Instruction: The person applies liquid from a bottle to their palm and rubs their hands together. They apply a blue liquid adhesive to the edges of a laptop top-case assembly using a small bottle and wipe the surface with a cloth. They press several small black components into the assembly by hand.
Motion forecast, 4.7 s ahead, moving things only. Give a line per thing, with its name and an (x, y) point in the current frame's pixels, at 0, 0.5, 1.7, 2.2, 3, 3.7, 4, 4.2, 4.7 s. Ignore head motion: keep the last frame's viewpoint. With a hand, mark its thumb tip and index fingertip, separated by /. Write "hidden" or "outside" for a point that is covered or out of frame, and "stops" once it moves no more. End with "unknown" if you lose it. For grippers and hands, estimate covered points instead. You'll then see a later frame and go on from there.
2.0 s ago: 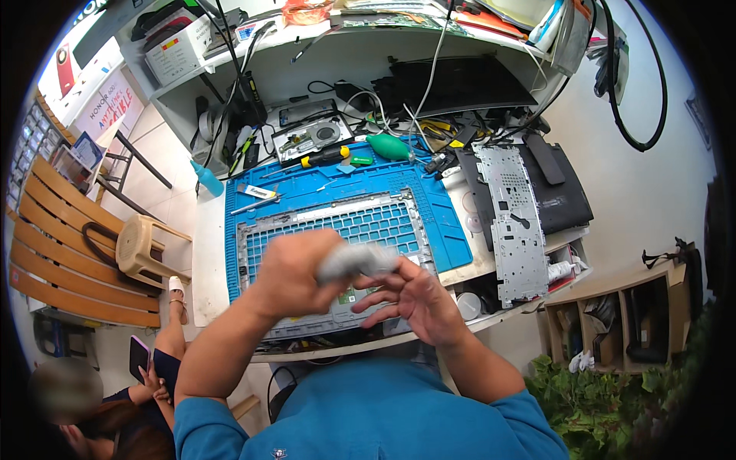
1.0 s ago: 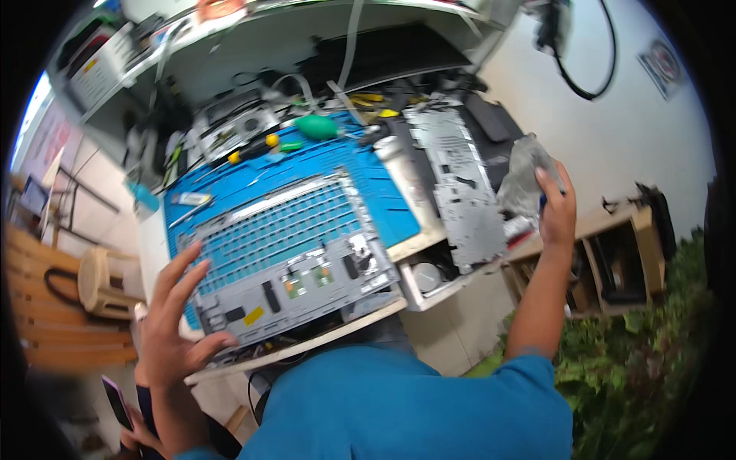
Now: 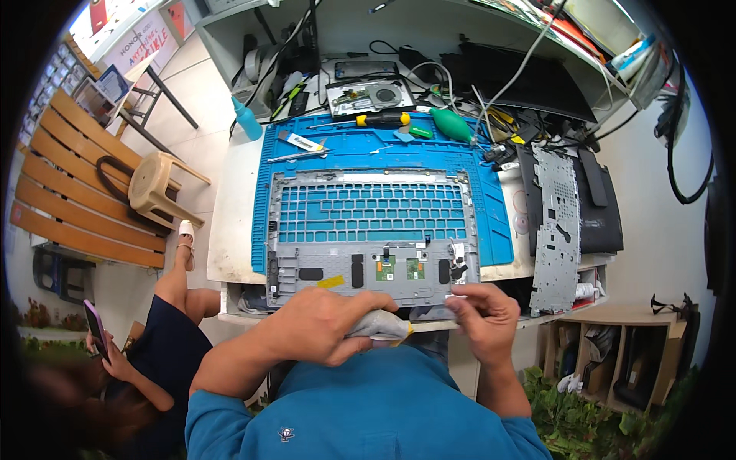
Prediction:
grey, yellow and blue cloth: (382, 328) (257, 217) (317, 213) (298, 190) (337, 209) (330, 192) (323, 190) (332, 192) (371, 203)
left hand: (369, 346)/(386, 304) (259, 209)/(255, 191) (301, 223)/(317, 216) (285, 215)/(305, 206) (321, 225)/(338, 217) (312, 217)/(329, 207) (305, 216)/(323, 206) (314, 212)/(332, 201) (374, 216)/(380, 192)
right hand: (452, 300)/(453, 287) (486, 249)/(492, 234) (479, 244)/(479, 235) (478, 243)/(479, 235) (478, 243)/(479, 235) (478, 245)/(478, 236) (476, 245)/(478, 236) (476, 247)/(477, 237) (475, 248)/(477, 242)

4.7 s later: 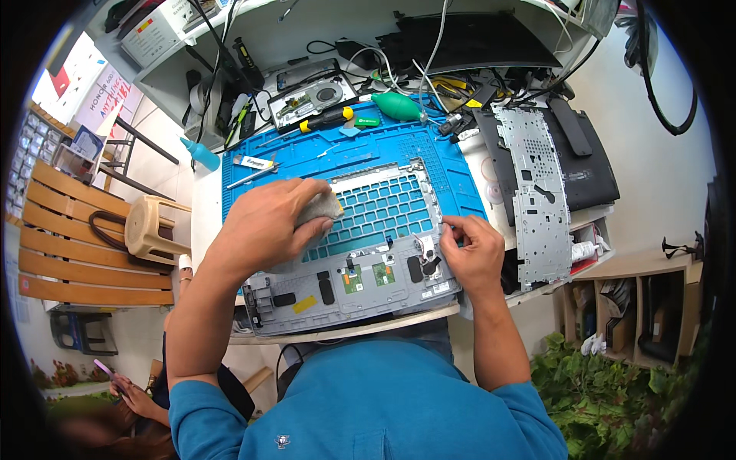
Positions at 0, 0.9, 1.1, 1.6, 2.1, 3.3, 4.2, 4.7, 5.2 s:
grey, yellow and blue cloth: (320, 209) (248, 204) (229, 221) (210, 241) (195, 249) (284, 245) (377, 218) (412, 209) (418, 214)
left hand: (325, 222)/(326, 196) (257, 193)/(257, 171) (237, 207)/(238, 188) (215, 229)/(217, 212) (243, 240)/(247, 230) (265, 262)/(274, 251) (352, 227)/(370, 219) (387, 224)/(405, 220) (395, 222)/(411, 221)

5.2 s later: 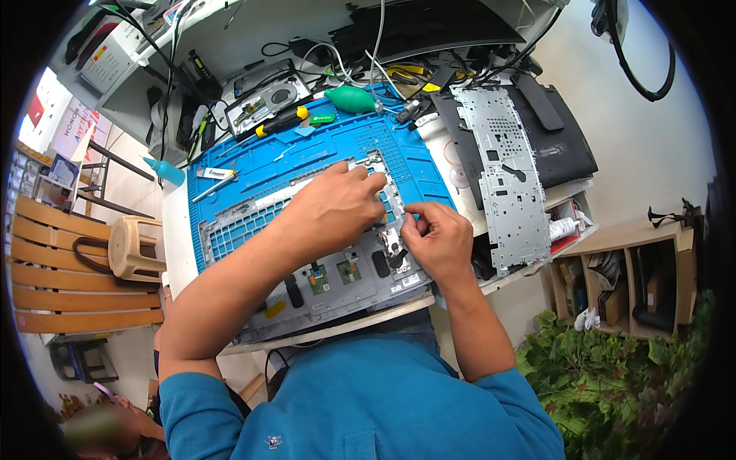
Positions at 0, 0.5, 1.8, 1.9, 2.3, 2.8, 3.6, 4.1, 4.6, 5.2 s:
grey, yellow and blue cloth: (381, 207) (341, 177) (258, 204) (273, 200) (296, 171) (262, 198) (205, 249) (195, 269) (209, 302) (209, 280)
grey laptop top-case assembly: (311, 258) (315, 246) (317, 247) (318, 247) (315, 246) (317, 248) (316, 253) (318, 253) (318, 254) (315, 238)
left hand: (357, 217)/(374, 215) (321, 187)/(337, 182) (273, 182)/(275, 170) (293, 173)/(295, 164) (353, 171)/(355, 172) (341, 170)/(350, 168) (220, 204)/(220, 187) (197, 232)/(197, 219) (213, 266)/(205, 272) (207, 246)/(205, 252)

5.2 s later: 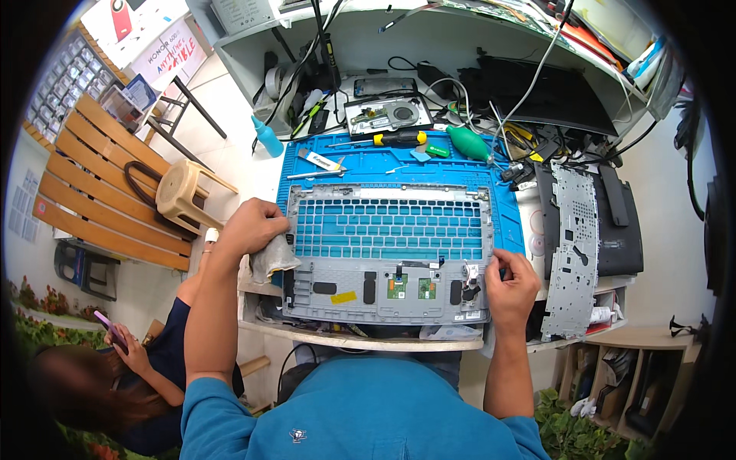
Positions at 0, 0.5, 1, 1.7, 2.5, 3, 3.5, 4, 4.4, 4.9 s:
grey, yellow and blue cloth: (274, 258) (278, 219) (335, 200) (336, 216) (342, 210) (320, 227) (244, 247) (230, 240) (242, 236) (293, 217)
light blue squeeze bottle: (268, 138) (268, 138) (268, 138) (268, 138) (268, 138) (268, 138) (268, 138) (274, 130) (298, 146) (359, 155)
grey laptop top-case assembly: (386, 254) (386, 257) (386, 259) (386, 262) (374, 268) stops
left hand: (285, 225)/(278, 230) (297, 187)/(298, 177) (334, 195)/(346, 191) (367, 180)/(366, 172) (340, 227)/(334, 173) (285, 204)/(305, 186) (210, 218)/(230, 205) (215, 216)/(226, 211) (231, 210)/(241, 200) (280, 188)/(298, 184)
right hand: (494, 262)/(496, 252) (494, 265)/(496, 255) (493, 265)/(494, 255) (492, 265)/(493, 256) (340, 227)/(340, 213) (329, 174)/(327, 175) (274, 222)/(284, 219) (262, 149)/(280, 119) (288, 159)/(298, 129) (384, 156)/(370, 138)

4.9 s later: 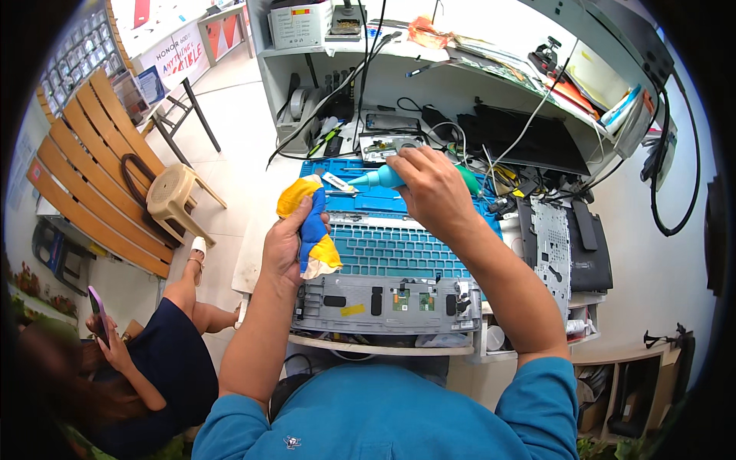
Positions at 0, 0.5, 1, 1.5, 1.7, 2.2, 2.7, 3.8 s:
grey, yellow and blue cloth: (311, 227) (325, 229) (325, 228) (328, 230) (328, 229) (329, 230) (295, 237) (299, 252)
light blue squeeze bottle: (384, 177) (374, 176) (371, 179) (384, 177) (386, 176) (389, 177) (355, 171) (287, 156)
left hand: (304, 198)/(317, 198) (323, 206)/(325, 202) (322, 206)/(324, 202) (326, 208)/(326, 205) (325, 208)/(326, 206) (327, 209)/(328, 206) (290, 216)/(293, 209) (313, 248)/(311, 237)
right hand: (401, 181)/(393, 164) (392, 173)/(386, 161) (394, 173)/(392, 170) (408, 173)/(406, 172) (411, 171)/(409, 172) (416, 172)/(411, 173) (352, 189)/(358, 164) (346, 254)/(354, 240)

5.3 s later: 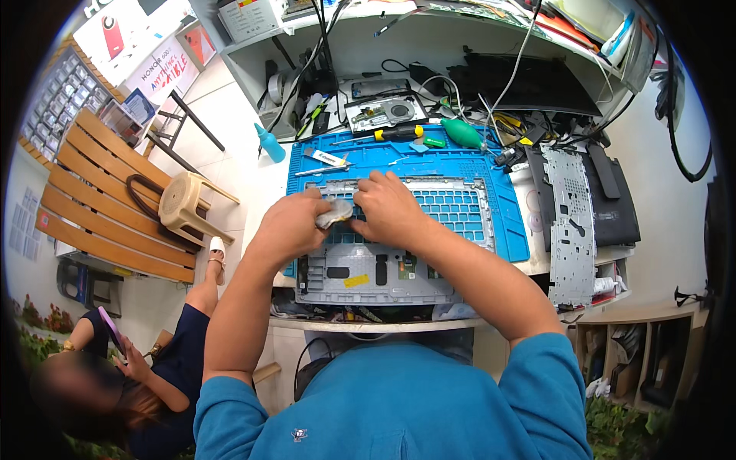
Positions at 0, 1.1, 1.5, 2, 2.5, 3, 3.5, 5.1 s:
grey, yellow and blue cloth: (333, 214) (353, 224) (367, 233) (393, 234) (385, 212) (376, 203) (353, 209) (334, 220)
left hand: (324, 228)/(330, 211) (327, 237)/(350, 222) (344, 237)/(364, 226) (372, 241)/(390, 230) (374, 234)/(387, 222) (364, 226)/(373, 209) (345, 232)/(355, 211) (347, 241)/(339, 189)
right hand: (353, 226)/(363, 208) (386, 308)/(390, 271) (388, 307)/(386, 269) (387, 309)/(386, 274) (388, 308)/(385, 272) (390, 308)/(384, 265) (395, 304)/(390, 262) outside

